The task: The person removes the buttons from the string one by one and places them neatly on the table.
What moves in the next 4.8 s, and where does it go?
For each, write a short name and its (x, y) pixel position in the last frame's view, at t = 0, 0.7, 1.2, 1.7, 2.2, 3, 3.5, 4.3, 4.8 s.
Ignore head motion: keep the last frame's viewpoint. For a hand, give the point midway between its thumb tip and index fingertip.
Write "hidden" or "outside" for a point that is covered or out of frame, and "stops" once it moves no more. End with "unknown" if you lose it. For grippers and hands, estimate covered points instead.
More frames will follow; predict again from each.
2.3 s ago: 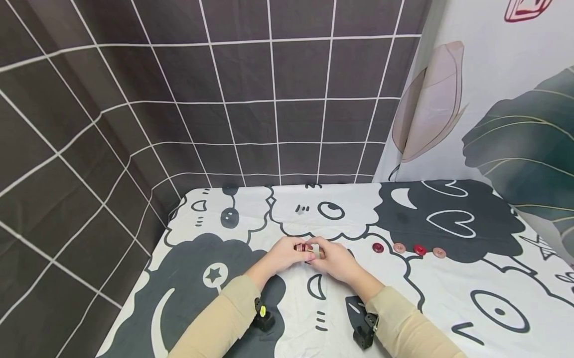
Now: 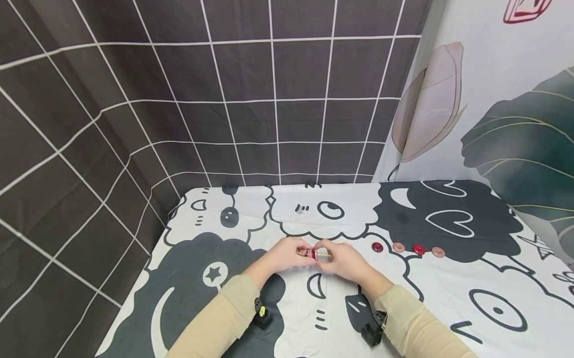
yellow string with buttons: (305, 253) (312, 253) (319, 252) (321, 252) (324, 251) (328, 251) (329, 250) (329, 254) (330, 257)
pink button: (317, 255) (321, 254) (329, 253) (339, 250) (345, 249) (357, 248) (362, 247) (370, 248) (378, 252)
right hand: (319, 258) (323, 256) (332, 255) (342, 254) (348, 253) (360, 251) (365, 251) (373, 253) (381, 256)

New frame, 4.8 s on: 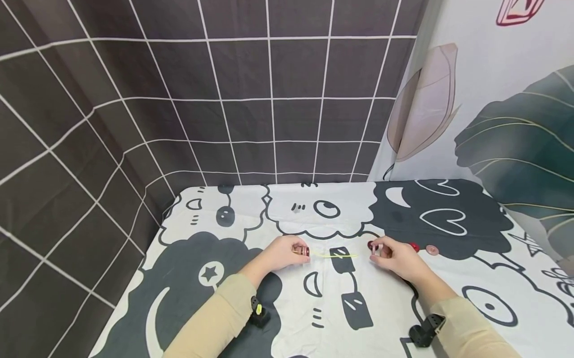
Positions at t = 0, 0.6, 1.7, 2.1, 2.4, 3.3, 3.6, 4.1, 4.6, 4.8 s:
yellow string with buttons: (326, 256) (327, 256) (326, 255) (326, 255) (325, 255) (324, 256) (319, 256) (316, 255) (314, 254) (302, 250)
right hand: (377, 254) (383, 259) (382, 261) (382, 260) (379, 258) (340, 257) (331, 258) (319, 255) (315, 255) (313, 257)

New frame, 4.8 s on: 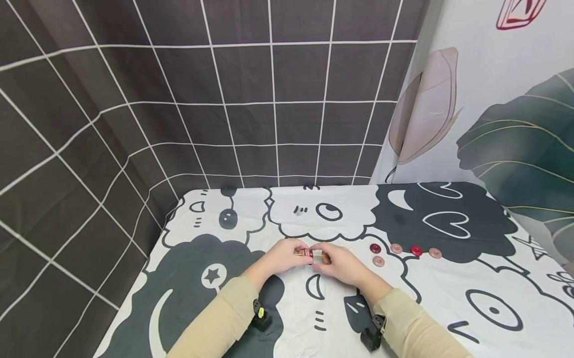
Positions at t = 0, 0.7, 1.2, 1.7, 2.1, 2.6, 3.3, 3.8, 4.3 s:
yellow string with buttons: (304, 253) (308, 253) (313, 253) (316, 252) (318, 252) (320, 252) (323, 252) stops
dark red button: (311, 253) (320, 254) (324, 254) (330, 253) (333, 252) (339, 251) (345, 250) (349, 250) (353, 250)
right hand: (315, 259) (322, 257) (326, 257) (333, 256) (335, 256) (342, 254) (347, 254) (352, 253) (356, 252)

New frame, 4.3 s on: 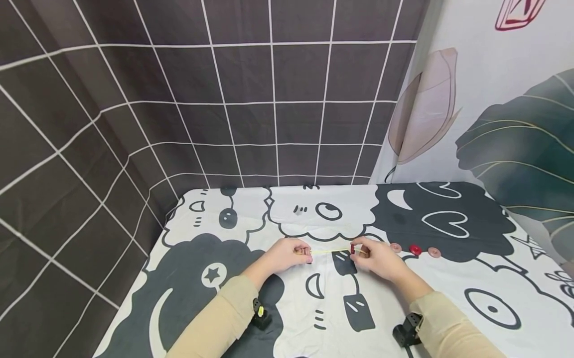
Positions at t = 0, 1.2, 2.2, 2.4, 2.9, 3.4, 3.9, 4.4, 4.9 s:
dark red button: (352, 250) (365, 251) (377, 250) (382, 251) (388, 253) (396, 257) stops
right hand: (356, 252) (369, 254) (382, 254) (387, 254) (392, 256) (402, 260) (406, 264) stops

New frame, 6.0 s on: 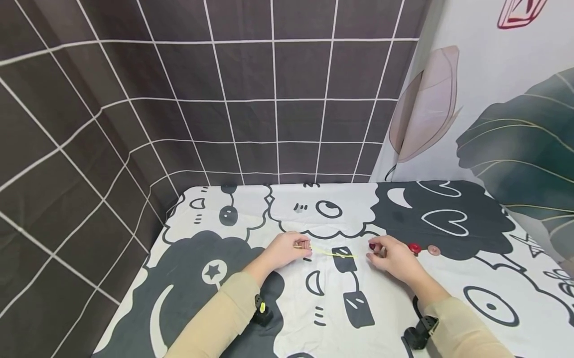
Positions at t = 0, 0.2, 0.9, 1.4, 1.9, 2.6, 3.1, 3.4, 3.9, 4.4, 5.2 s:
yellow string with buttons: (326, 254) (326, 253) (323, 251) (319, 252) (315, 250) (309, 248) (302, 248) (302, 249) (304, 252) (311, 251) (317, 250)
pale pink button: hidden hidden hidden hidden hidden (308, 248) (310, 249) (310, 250) (314, 252) (323, 251) (332, 249)
right hand: (374, 251) (369, 250) (348, 249) (331, 249) (321, 250) (313, 252) (313, 254) (313, 255) (319, 254) (326, 253) (336, 251)

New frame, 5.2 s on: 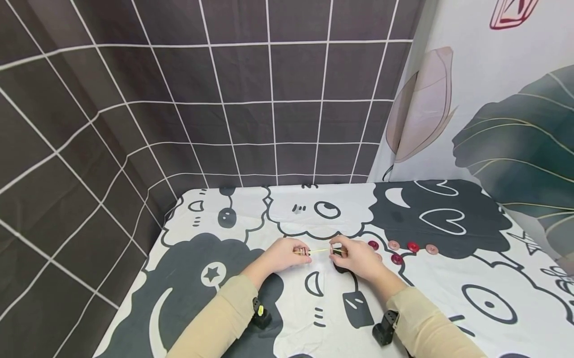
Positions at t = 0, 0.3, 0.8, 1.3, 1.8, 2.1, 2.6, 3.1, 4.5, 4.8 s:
yellow string with buttons: (316, 251) (318, 250) (322, 250) (325, 250) (327, 249) (327, 249) (326, 257) stops
pale pink button: (331, 250) (336, 249) (345, 247) (354, 247) (358, 246) (362, 246) (372, 246) (392, 249) (416, 256) (419, 258)
right hand: (334, 252) (338, 251) (349, 249) (358, 249) (362, 249) (366, 249) (376, 249) (399, 250) (422, 260) (426, 261)

